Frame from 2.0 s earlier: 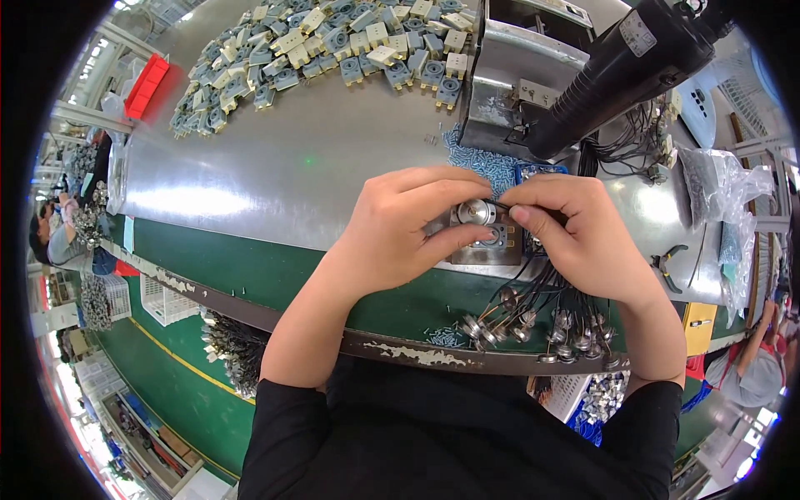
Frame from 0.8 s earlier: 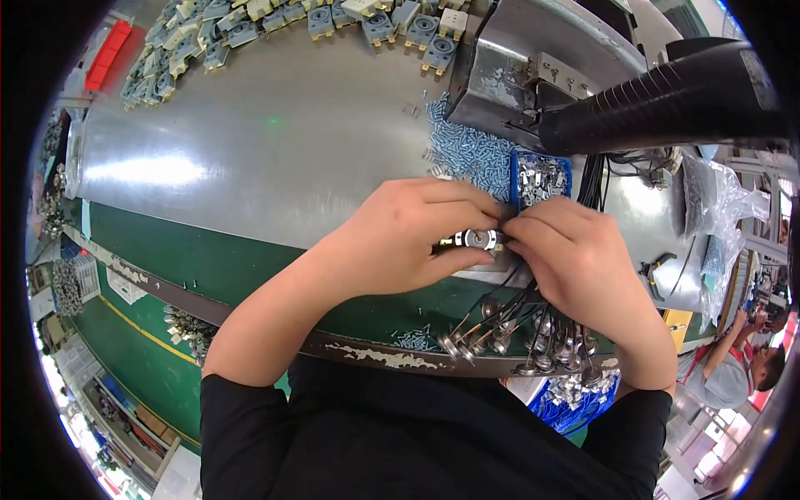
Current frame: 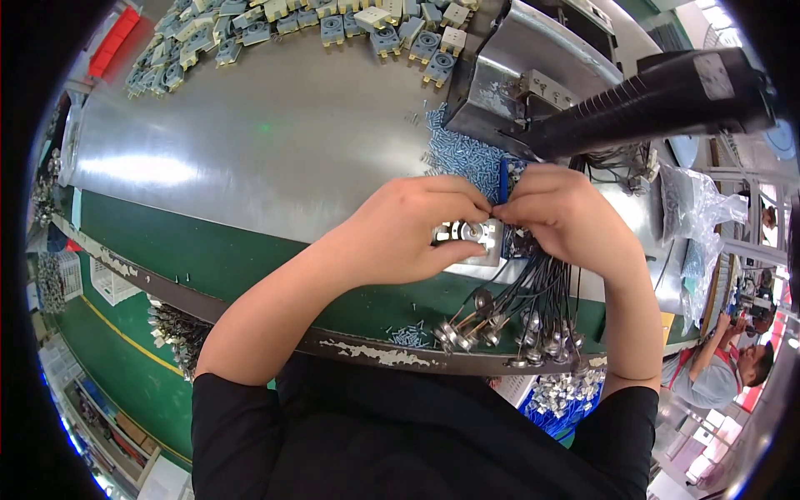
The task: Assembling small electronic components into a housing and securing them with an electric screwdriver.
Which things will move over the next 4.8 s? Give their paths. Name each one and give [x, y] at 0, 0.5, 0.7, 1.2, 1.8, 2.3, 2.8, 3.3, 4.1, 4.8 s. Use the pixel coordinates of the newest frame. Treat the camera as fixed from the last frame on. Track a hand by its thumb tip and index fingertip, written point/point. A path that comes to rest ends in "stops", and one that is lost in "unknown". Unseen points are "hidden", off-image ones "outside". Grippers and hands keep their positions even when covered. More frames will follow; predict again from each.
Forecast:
black electric screwdriver: [648, 102] [648, 102] [648, 102] [648, 102] [648, 102] [648, 102] [648, 102] [648, 102] [704, 100] [682, 76]
right hand: [525, 225]/[505, 213] [522, 213]/[513, 195] [515, 217]/[513, 204] [507, 218]/[503, 202] [506, 223]/[490, 200] [498, 227]/[488, 196] [497, 229]/[501, 201] [571, 206]/[581, 186] unknown

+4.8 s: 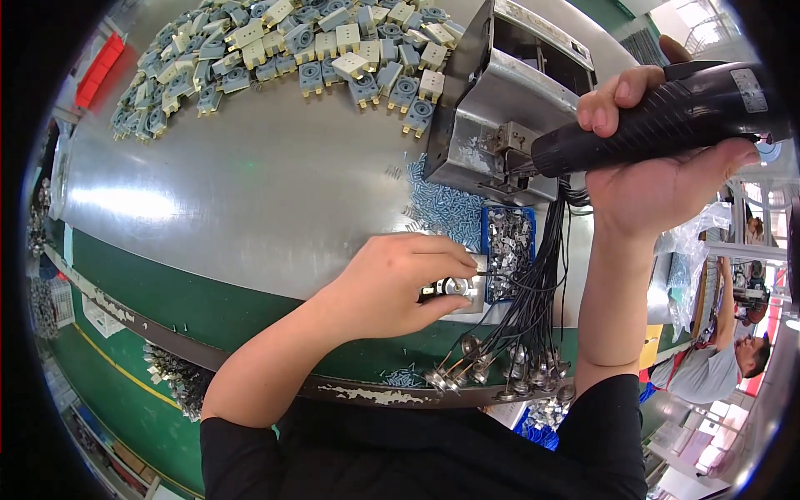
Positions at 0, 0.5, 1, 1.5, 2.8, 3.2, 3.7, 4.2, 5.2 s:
black electric screwdriver: [662, 121] [661, 119] [667, 149] [621, 289] [614, 283] [603, 327] [595, 330] [667, 214] [660, 116]
right hand: [769, 226]/[667, 41] [758, 198]/[654, 43] [761, 236]/[644, 60] [720, 422]/[621, 140] [713, 388]/[602, 132] [668, 434]/[611, 265] [666, 433]/[596, 271] [769, 343]/[704, 97] [752, 136]/[647, 57]

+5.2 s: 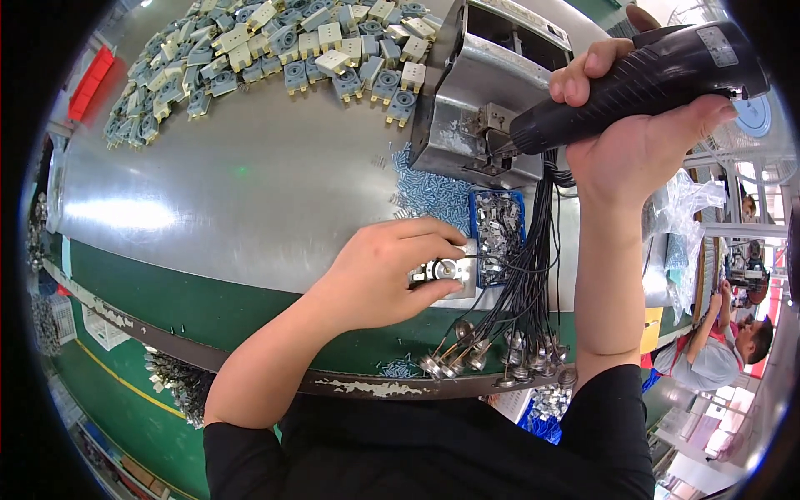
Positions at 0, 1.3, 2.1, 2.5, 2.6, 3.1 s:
black electric screwdriver: [638, 87] [568, 235] [545, 274] [611, 201] [615, 161] [559, 114]
round metal capsule with black wire: [444, 267] [453, 263] [446, 262] [454, 264] [448, 266] [451, 290]
grey and cream switch housing: [434, 270] [434, 270] [434, 270] [436, 270] [433, 272] [435, 299]
left hand: [452, 286]/[454, 258] [460, 284]/[458, 256] [458, 282]/[456, 251] [459, 280]/[465, 247] [454, 282]/[465, 247] [455, 302]/[459, 284]
right hand: [731, 95]/[619, 32] [719, 350]/[540, 75] [689, 380]/[497, 104] [745, 312]/[588, 40] [757, 238]/[597, 34] [548, 203]/[521, 164]

